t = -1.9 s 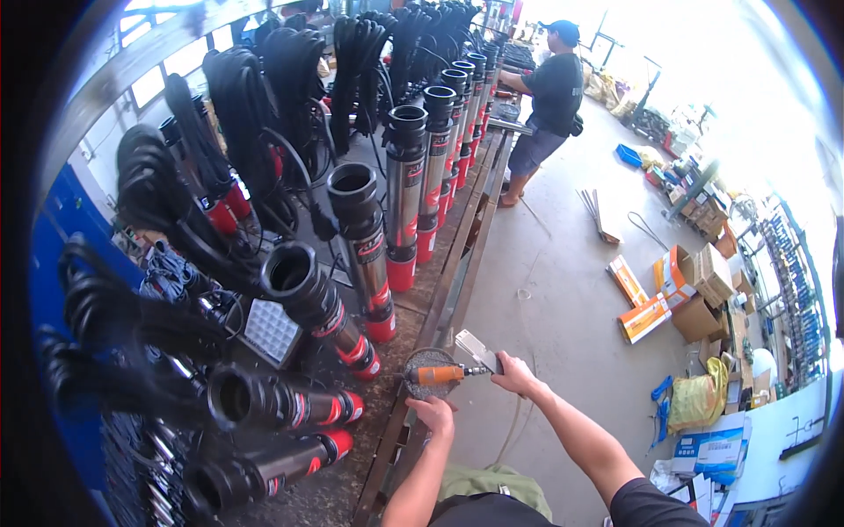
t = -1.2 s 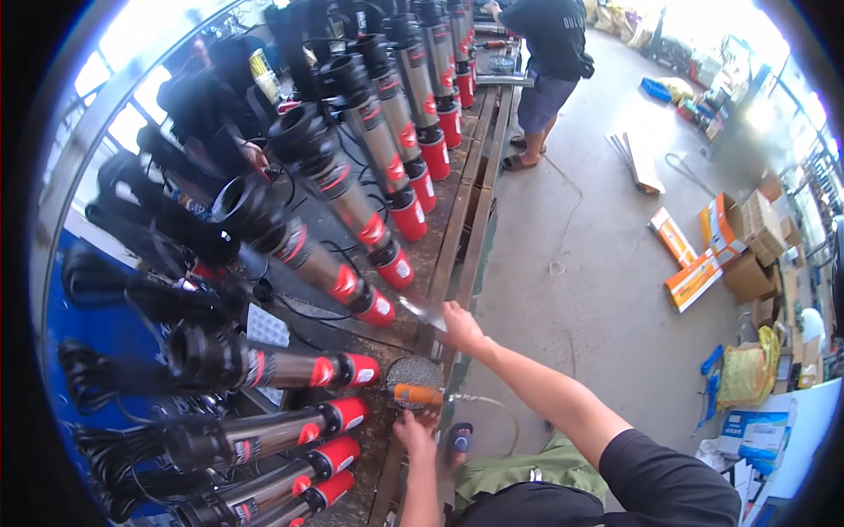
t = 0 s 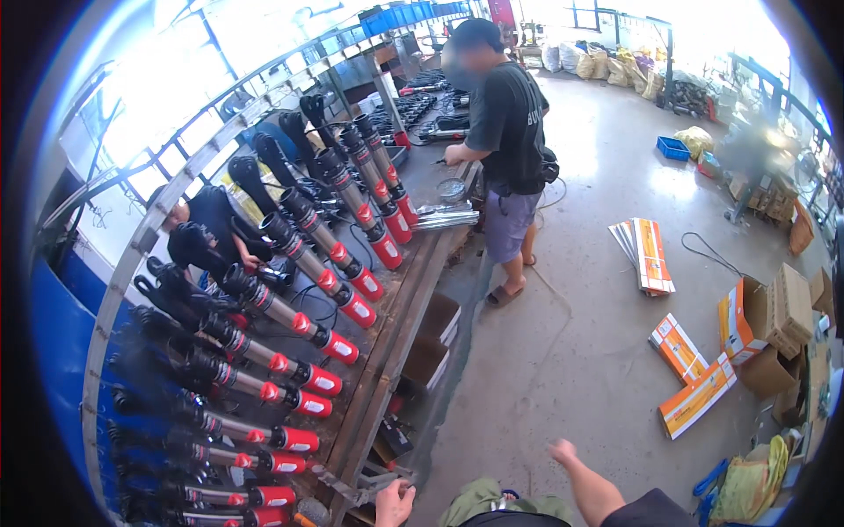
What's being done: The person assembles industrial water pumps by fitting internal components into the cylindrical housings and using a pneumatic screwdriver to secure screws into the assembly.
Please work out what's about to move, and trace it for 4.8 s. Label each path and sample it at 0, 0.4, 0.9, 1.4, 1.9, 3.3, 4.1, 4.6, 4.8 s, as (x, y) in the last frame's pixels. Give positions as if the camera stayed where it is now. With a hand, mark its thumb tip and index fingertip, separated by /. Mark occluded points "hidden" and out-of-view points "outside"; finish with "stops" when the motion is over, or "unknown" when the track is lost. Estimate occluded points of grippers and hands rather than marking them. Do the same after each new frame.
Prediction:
bunch of shiny metal channels: hidden hidden (440, 253) (442, 282) (454, 335) (337, 442) stops
coiled black power cable: (143, 510) (143, 510) (143, 510) (143, 510) (143, 510) (143, 510) (143, 510) (149, 526) outside
left hand: (413, 487)/(407, 482) (469, 291)/(478, 295) (459, 239)/(460, 245) (449, 259)/(445, 259) (459, 320)/(463, 316) outside unknown
right hand: (549, 450)/(554, 452) (510, 366)/(508, 354) (642, 334)/(646, 339) (584, 249)/(583, 251) (512, 299)/(510, 306) outside outside/(173, 518) (159, 526)/(149, 523) outside

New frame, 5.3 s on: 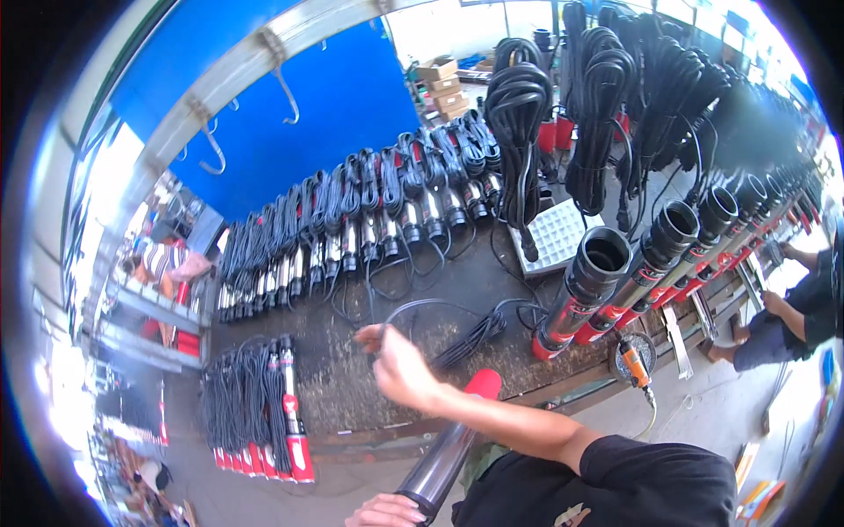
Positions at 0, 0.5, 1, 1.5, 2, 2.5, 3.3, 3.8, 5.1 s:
steel pump with red base: (446, 455) (440, 446) (402, 455) (406, 432) (469, 466) (503, 468) (480, 477) (498, 497) (499, 502)
coiled black power cable: (468, 343) (449, 359) (471, 354) stops
single flat metal strip: hidden hidden hidden hidden hidden hidden hidden (629, 403) (511, 435)
left hand: outside outside/(370, 520) (282, 492)/(294, 489) (300, 498)/(305, 481) outside outside (493, 415)/(514, 427) (494, 443)/(493, 429) (481, 458)/(495, 438)
right hand: (387, 355)/(370, 332) (465, 365)/(460, 343) (464, 394)/(456, 389) (487, 364)/(469, 375) (503, 392)/(481, 410) (555, 406)/(555, 406) (680, 346)/(688, 342) (611, 406)/(611, 401) (533, 440)/(522, 430)

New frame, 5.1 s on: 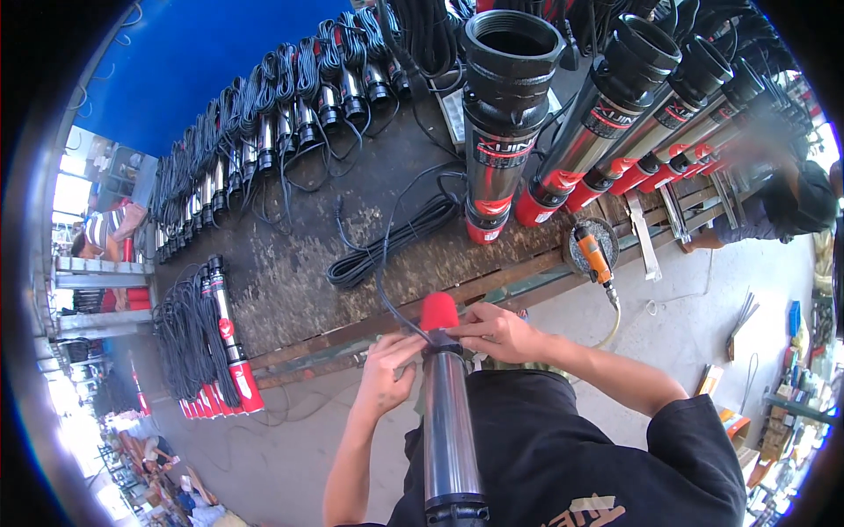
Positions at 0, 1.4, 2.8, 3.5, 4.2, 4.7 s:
steel pump with red base: (448, 415) (347, 225) (406, 253) (411, 259) stops
single flat metal strip: (442, 339) (394, 282) (426, 293) stops
left hand: (410, 368)/(423, 343) (387, 281)/(392, 286) (450, 308)/(405, 290) (435, 291)/(429, 282) stops
right hand: (469, 345)/(455, 332) (390, 291)/(386, 259) (421, 288)/(440, 273) (435, 282)/(440, 273) (613, 250)/(612, 247) (572, 248)/(569, 245)

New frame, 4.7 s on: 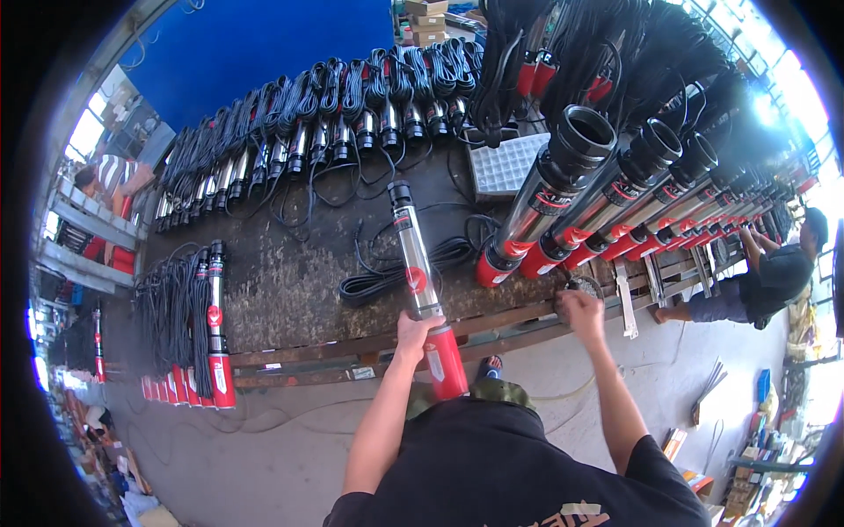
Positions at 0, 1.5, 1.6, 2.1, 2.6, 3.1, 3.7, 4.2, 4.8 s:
orange pneumatic screwdriver: (575, 290) (598, 324) (609, 321) (515, 321) (484, 300) (481, 300) (483, 297) (488, 293) (564, 352)
left hand: (442, 319)/(427, 309) (439, 318)/(424, 309) (437, 319)/(425, 311) (441, 319)/(428, 308) (442, 318)/(427, 308) (442, 319)/(428, 307) (443, 317)/(426, 309) (440, 317)/(421, 306) (461, 315)/(459, 317)
right hand: (565, 298)/(563, 295) (600, 294)/(592, 290) (609, 304)/(600, 298) (494, 313)/(508, 286) (466, 295)/(475, 282) (464, 296)/(471, 282) (464, 293)/(472, 281) (458, 290)/(462, 279) (535, 339)/(544, 329)

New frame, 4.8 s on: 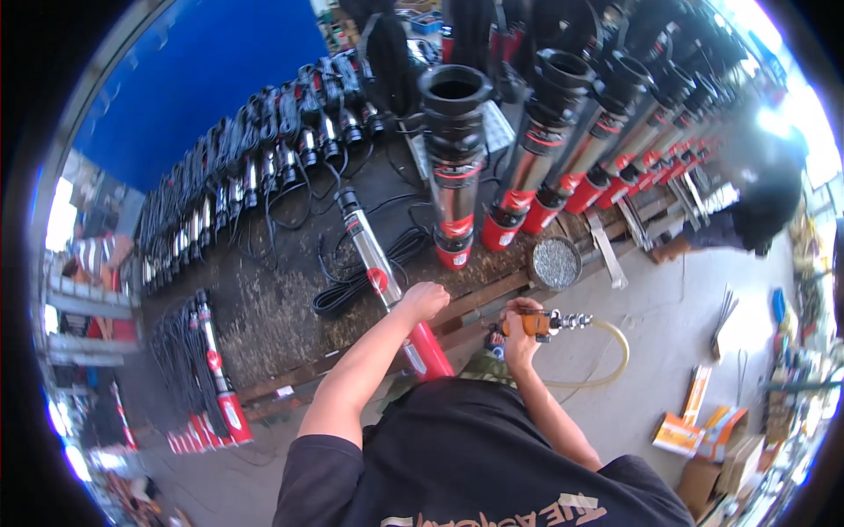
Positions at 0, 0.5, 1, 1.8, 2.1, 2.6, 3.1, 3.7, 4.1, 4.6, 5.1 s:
orange pneumatic screwdriver: (530, 323) (535, 331) (505, 317) (480, 315) (470, 316) (459, 298) (448, 298) (647, 312) (795, 255) (687, 288) (677, 295)
left hand: (438, 302)/(437, 305) (431, 302)/(430, 302) (417, 322)/(424, 324) (412, 320)/(419, 322) (411, 318)/(418, 325) (402, 323)/(413, 323) (374, 328)/(381, 328) (432, 314)/(401, 297) (557, 268)/(555, 268) (562, 274)/(559, 274) (567, 263)/(562, 266)
right hand: (510, 312)/(518, 300) (516, 318)/(527, 308) (474, 307)/(485, 292) (453, 310)/(458, 296) (443, 313)/(447, 300) (435, 297)/(437, 285) (421, 298)/(420, 288) (626, 298)/(631, 290) (776, 244)/(778, 231) (660, 277)/(669, 264) (648, 280)/(658, 259)

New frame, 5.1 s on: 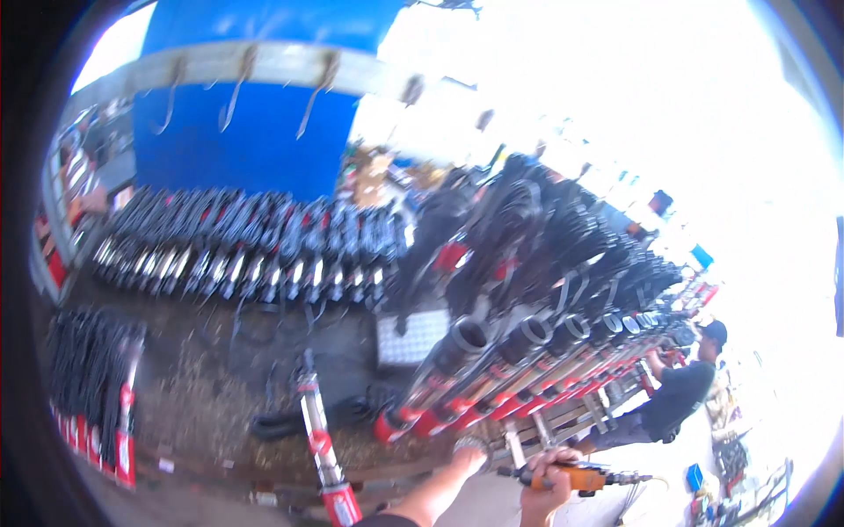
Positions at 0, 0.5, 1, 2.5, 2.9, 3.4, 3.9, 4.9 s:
orange pneumatic screwdriver: (574, 477) (557, 491) (458, 468) (347, 364) (343, 359) (341, 368) (348, 378) (316, 353)
left hand: (479, 462)/(473, 464) (477, 456)/(476, 456) (381, 444)/(386, 448) (320, 384)/(325, 380) (299, 412)/(300, 406) (299, 398)/(305, 401) (314, 387)/(322, 391) (347, 457)/(316, 440)
right hand: (553, 469)/(562, 456) (532, 486)/(543, 472) (426, 462)/(434, 448) (331, 362)/(333, 351) (327, 357)/(330, 350) (322, 366)/(325, 354) (328, 377)/(328, 362) (299, 361)/(298, 354)

